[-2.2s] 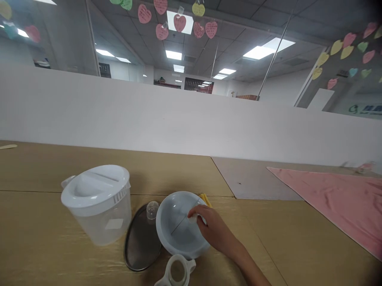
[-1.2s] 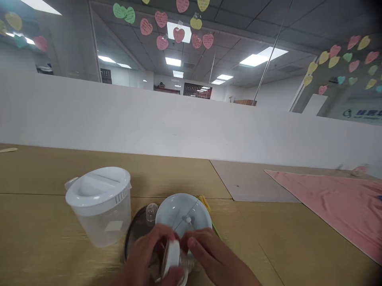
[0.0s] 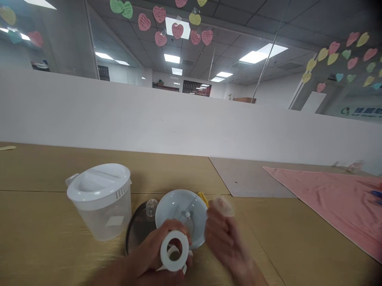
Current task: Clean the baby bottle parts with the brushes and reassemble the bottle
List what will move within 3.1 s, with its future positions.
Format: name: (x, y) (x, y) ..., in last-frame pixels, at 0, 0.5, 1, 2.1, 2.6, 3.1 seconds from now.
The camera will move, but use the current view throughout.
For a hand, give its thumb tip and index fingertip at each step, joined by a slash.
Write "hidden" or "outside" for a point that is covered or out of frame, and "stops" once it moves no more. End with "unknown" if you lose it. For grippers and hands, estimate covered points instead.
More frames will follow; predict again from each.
white bottle collar ring: (174, 250) (172, 222) (169, 222) (179, 215) stops
clear silicone nipple: (223, 208) (195, 217) (188, 232) (185, 234) stops
left hand: (186, 276)/(188, 243) (170, 230)/(175, 208) (172, 227)/(170, 218) (149, 220)/(156, 201) (141, 219)/(152, 205) (140, 216)/(147, 209)
right hand: (219, 206)/(219, 226) (191, 218)/(194, 221) (198, 229)/(192, 233) unknown

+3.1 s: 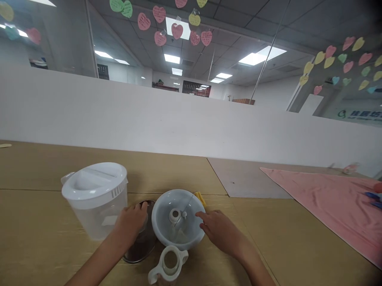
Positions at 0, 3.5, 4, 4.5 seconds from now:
clear plastic pitcher with white lid: (98, 200) (117, 212) (119, 208) (121, 204)
clear dome bottle cap: (146, 208) hidden hidden (172, 231)
left hand: (137, 215)/(144, 209) (114, 186)/(111, 178) unknown
right hand: (205, 223)/(196, 218) (224, 226)/(219, 228) stops

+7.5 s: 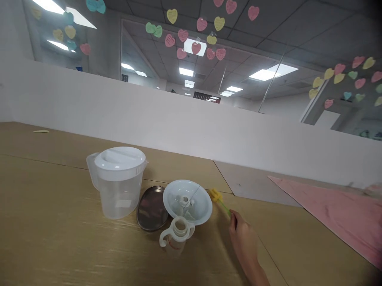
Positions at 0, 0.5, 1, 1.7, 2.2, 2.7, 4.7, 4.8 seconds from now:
yellow sponge brush with green handle: (222, 203) (219, 207) (225, 204) (220, 204) (221, 203) (234, 188) (211, 197) (211, 198)
clear silicone nipple: (189, 214) (189, 214) hidden hidden (192, 213) (193, 175) hidden hidden
bottle straw with white weighted tip: (193, 203) (193, 203) (193, 203) (193, 203) hidden hidden (159, 211) (161, 209)
right hand: (232, 217)/(228, 214) (229, 222)/(224, 217) (234, 216)/(228, 212) (229, 219)/(223, 216) (229, 219)/(223, 214) (231, 214)/(231, 199) (221, 216)/(219, 210) (222, 216)/(219, 211)

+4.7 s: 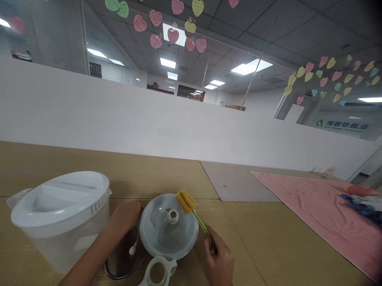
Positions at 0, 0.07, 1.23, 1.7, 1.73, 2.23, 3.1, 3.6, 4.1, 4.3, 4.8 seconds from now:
yellow sponge brush with green handle: (196, 214) (197, 215) (191, 226) (189, 220) (188, 220) (189, 219) (188, 219) (189, 219) (188, 218) (190, 219) (195, 216)
white bottle collar ring: (173, 216) (173, 216) (173, 216) (173, 216) (173, 216) (173, 216) (163, 196) (130, 230) (126, 239) (123, 243) (123, 243)
clear dome bottle cap: hidden hidden (173, 206) hidden hidden hidden hidden hidden hidden (131, 216) (131, 216)
left hand: (140, 211)/(140, 214) (143, 211)/(142, 214) (172, 208)/(179, 195) (138, 213)/(147, 214) (137, 213)/(146, 213) unknown
right hand: (207, 238)/(205, 229) (208, 238)/(204, 229) (205, 251)/(201, 241) (204, 246)/(201, 238) (204, 246)/(201, 237) (204, 244)/(201, 237) (202, 241)/(198, 233) (202, 241)/(198, 234) (202, 241)/(198, 235) (203, 241)/(199, 235) (206, 242)/(203, 233)

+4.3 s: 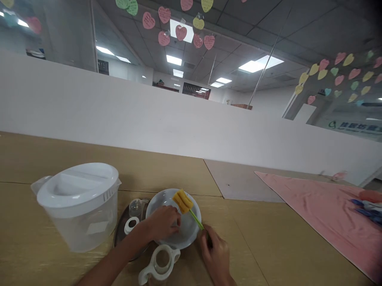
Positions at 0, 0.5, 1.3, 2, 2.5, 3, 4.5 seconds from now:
yellow sponge brush with green handle: (192, 213) (197, 211) (192, 213) (190, 213) (189, 214) (194, 214) (225, 213)
left hand: (175, 229)/(179, 227) (167, 208)/(165, 203) (131, 243)/(137, 234) (128, 245)/(135, 235) (133, 242)/(136, 228) (135, 244)/(136, 247) (132, 235)/(141, 224)
right hand: (204, 234)/(200, 229) (208, 236)/(205, 227) (204, 235)/(201, 227) (203, 235)/(201, 228) (203, 236)/(200, 230) (206, 237)/(203, 230) (229, 236)/(224, 228)

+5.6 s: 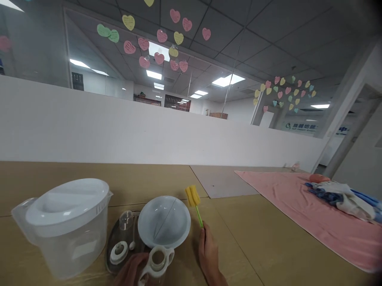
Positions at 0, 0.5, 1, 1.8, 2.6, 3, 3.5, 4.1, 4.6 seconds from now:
yellow sponge brush with green handle: (198, 210) (193, 213) (196, 202) (186, 204) (186, 203) (209, 191) (191, 216) (193, 219) (193, 219)
baby bottle with white handles: (157, 265) hidden hidden (155, 204) (152, 204) (153, 209) (167, 284) (164, 273) (164, 273)
thin wire straw brush: (165, 219) (165, 219) (165, 219) (165, 219) (165, 219) (165, 219) (165, 219) (165, 222) (173, 223)
right hand: (203, 231)/(199, 223) (201, 238)/(196, 227) (206, 220)/(200, 216) (206, 205)/(207, 217) (205, 205)/(205, 216) (220, 197)/(218, 204) (191, 219)/(189, 217) (168, 220)/(165, 221) (176, 214)/(171, 217)

